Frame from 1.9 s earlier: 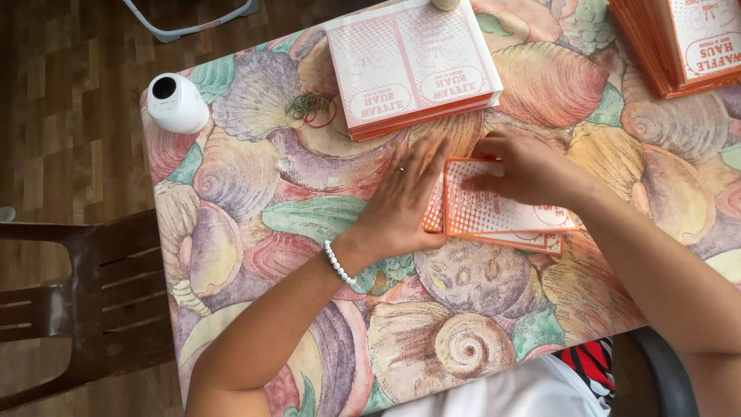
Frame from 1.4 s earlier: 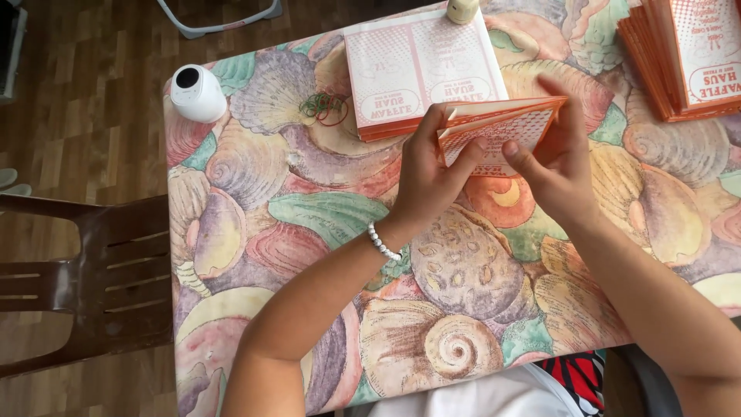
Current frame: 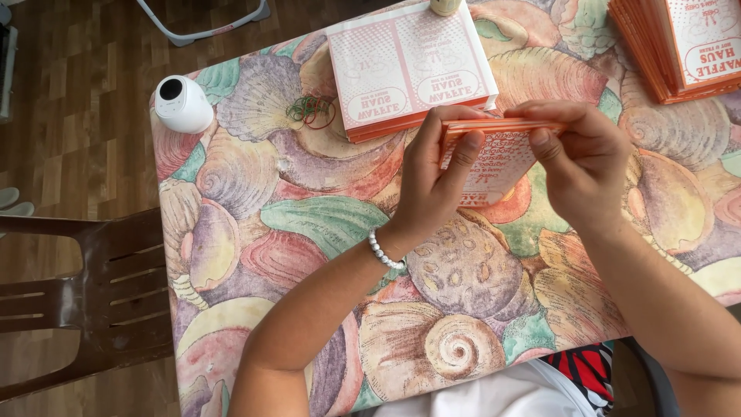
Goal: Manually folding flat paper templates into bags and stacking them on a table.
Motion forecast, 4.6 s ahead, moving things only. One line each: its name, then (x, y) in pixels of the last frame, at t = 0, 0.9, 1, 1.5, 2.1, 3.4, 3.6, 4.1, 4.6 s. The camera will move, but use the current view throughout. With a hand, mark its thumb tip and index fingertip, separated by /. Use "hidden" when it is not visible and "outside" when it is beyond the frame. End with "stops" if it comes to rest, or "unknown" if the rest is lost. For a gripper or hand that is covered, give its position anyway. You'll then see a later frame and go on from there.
bunch of folded orange-and-white paper bags: (496, 156) (532, 163) (537, 167) (496, 121) (515, 140) (490, 132) (485, 135) (703, 3) (703, 16)
left hand: (475, 134)/(480, 120) (495, 140)/(500, 129) (500, 139)/(506, 133) (411, 89)/(415, 85) (428, 126)/(440, 128) (420, 127)/(422, 122) (412, 125)/(414, 121) (441, 142)/(441, 144) (440, 139)/(439, 142)
right hand: (535, 132)/(530, 117) (555, 136)/(566, 99) (548, 133)/(564, 93) (538, 128)/(534, 121) (547, 124)/(542, 104) (555, 120)/(548, 111) (546, 130)/(545, 124) (738, 41)/(737, 41) (726, 67)/outside

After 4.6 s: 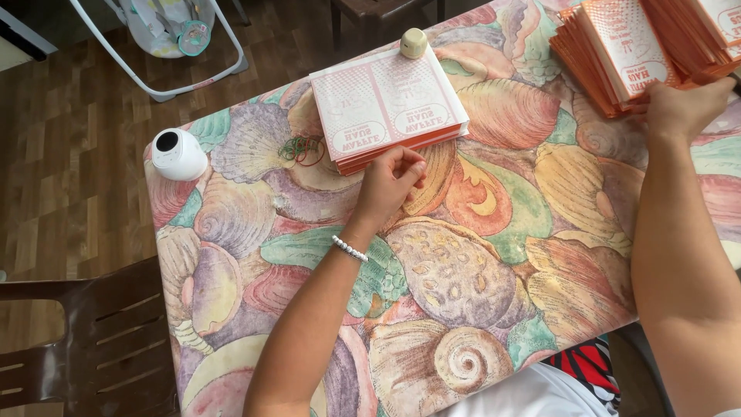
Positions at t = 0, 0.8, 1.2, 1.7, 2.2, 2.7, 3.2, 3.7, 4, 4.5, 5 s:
bunch of folded orange-and-white paper bags: (625, 46) (622, 77) stops
bunch of printed Waffle Haus paper templates: (388, 101) (388, 101) (378, 95) (381, 95) (381, 96) (380, 94) (379, 96) (364, 121) (376, 111) (446, 111) (459, 139)
small cream bottle: (413, 44) (413, 44) (413, 44) (413, 44) (413, 44) (413, 44) (413, 44) (400, 75) (418, 41) (420, 55) (420, 55)
left hand: (423, 165)/(423, 168) (350, 152)/(350, 145) (349, 140)/(339, 130) (348, 138)/(344, 139) (347, 136)/(325, 123) (342, 132)/(336, 125) (360, 145)/(349, 132) (298, 109)/(301, 144) (318, 129)/(319, 123) (377, 136)/(377, 120) (381, 155)/(383, 159)
right hand: (654, 85)/(701, 70) (407, 140)/(395, 113) (376, 137)/(377, 137) (391, 117)/(382, 125) (383, 106)/(386, 112) (371, 130)/(376, 131) (384, 129)/(375, 94) (393, 72)/(396, 63) (416, 31)/(416, 20) (483, 120)/(493, 77) (499, 145)/(509, 117)

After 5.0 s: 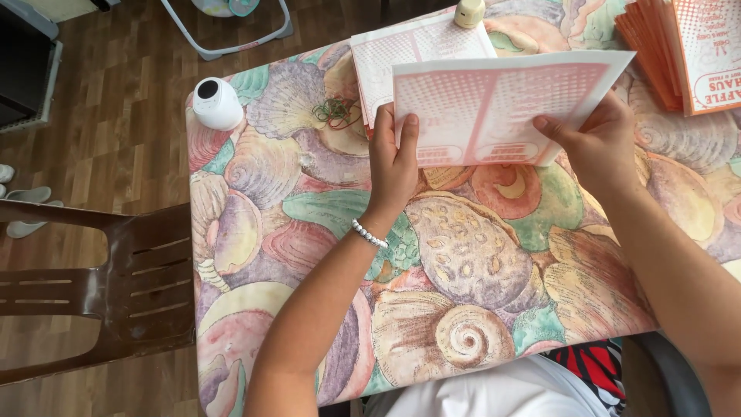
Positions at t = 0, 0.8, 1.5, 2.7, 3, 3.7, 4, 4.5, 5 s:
bunch of printed Waffle Haus paper templates: (496, 110) (494, 116) (493, 113) (493, 115) (491, 112) (491, 107) (489, 114) (483, 130) (492, 227)
left hand: (412, 116)/(413, 122) (412, 125)/(412, 133) (407, 129)/(409, 144) (410, 122)/(408, 139) (410, 124)/(412, 120) (410, 126)/(412, 127) (409, 127)/(413, 128) (416, 150)/(416, 167) (398, 177)/(399, 163)
right hand: (538, 122)/(555, 93) (539, 121)/(555, 101) (537, 120)/(548, 108) (539, 121)/(547, 111) (540, 119)/(545, 100) (537, 123)/(542, 107) (572, 86)/(654, 20) (477, 75)/(490, 85) (464, 167)/(460, 164)

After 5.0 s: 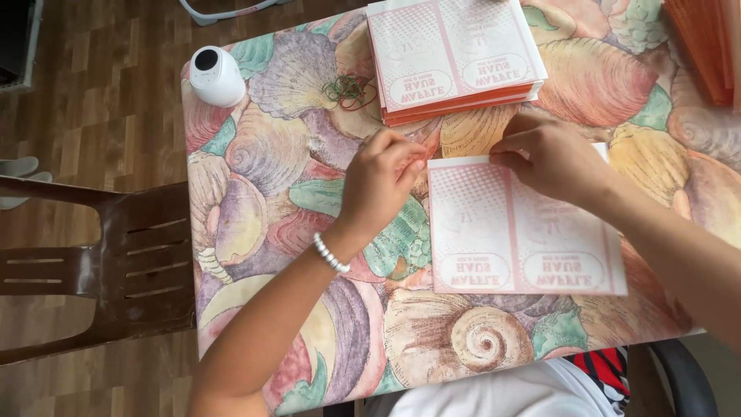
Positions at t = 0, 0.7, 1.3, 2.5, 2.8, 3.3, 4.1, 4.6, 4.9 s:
left hand: (420, 165)/(423, 150) (437, 167)/(442, 166) (452, 170)/(458, 169) (428, 174)/(419, 190) (461, 194)/(478, 161) (458, 195)/(480, 161) (467, 195)/(491, 164) (489, 189)/(515, 163) (490, 192)/(517, 160)
right hand: (494, 157)/(489, 153) (513, 159)/(507, 158) (521, 176)/(491, 168) (513, 175)/(467, 166) (516, 177)/(481, 166) (537, 172)/(495, 160) (554, 169)/(519, 162) (569, 172)/(551, 164) (576, 168)/(539, 158)

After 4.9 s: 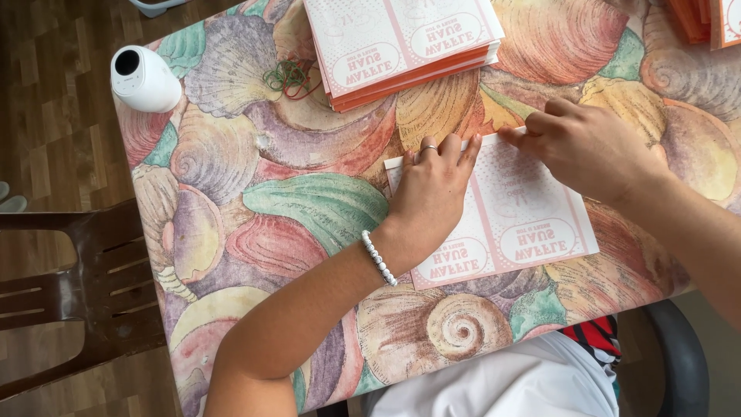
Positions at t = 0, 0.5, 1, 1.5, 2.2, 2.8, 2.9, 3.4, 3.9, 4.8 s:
bunch of printed Waffle Haus paper templates: (490, 204) (487, 207) (490, 203) (503, 196) (486, 123) (489, 216) (474, 223) (464, 224) stops
left hand: (452, 175)/(478, 137) (451, 177)/(470, 142) (432, 159)/(426, 163) (505, 166)/(498, 152) (438, 154)/(436, 162) (354, 175)/(370, 165) (362, 175)/(364, 166) (396, 210)/(377, 166) (397, 210)/(370, 154) (395, 209)/(377, 163)
right hand: (542, 137)/(502, 130) (583, 124)/(568, 122) (561, 138)/(544, 141) (636, 81)/(615, 78) (430, 125)/(442, 31) (403, 109)/(415, 108) (398, 127)/(394, 125) (392, 150)/(386, 145) (394, 163)/(397, 163) (416, 171)/(417, 169)

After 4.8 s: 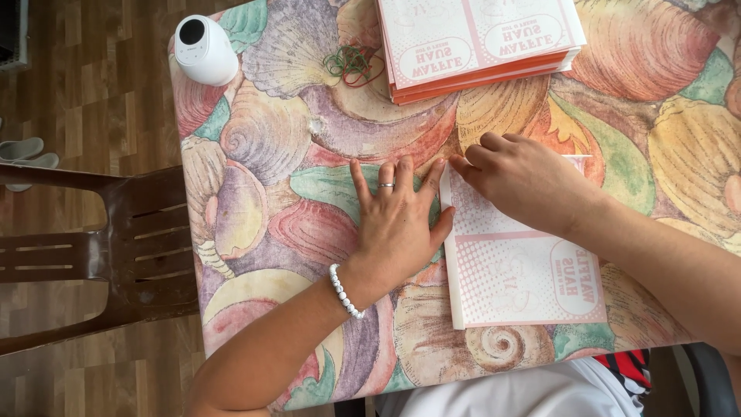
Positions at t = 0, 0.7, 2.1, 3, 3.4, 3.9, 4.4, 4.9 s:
bunch of printed Waffle Haus paper templates: (521, 239) (525, 237) (522, 239) (531, 201) (574, 135) (553, 183) (521, 189) (547, 171)
left hand: (450, 212)/(436, 163) (457, 203)/(469, 158) (456, 196)/(487, 160) (479, 150)/(467, 144) (471, 156)/(480, 136) (457, 147)/(466, 138) (453, 138)/(447, 127) (522, 203)/(474, 114)
right hand: (476, 175)/(477, 173) (524, 171)/(492, 157) (611, 152)/(592, 156) (592, 202)/(571, 106) (604, 142)/(612, 108) (609, 156)/(597, 140) (632, 217)/(582, 141) (538, 181)/(551, 129)

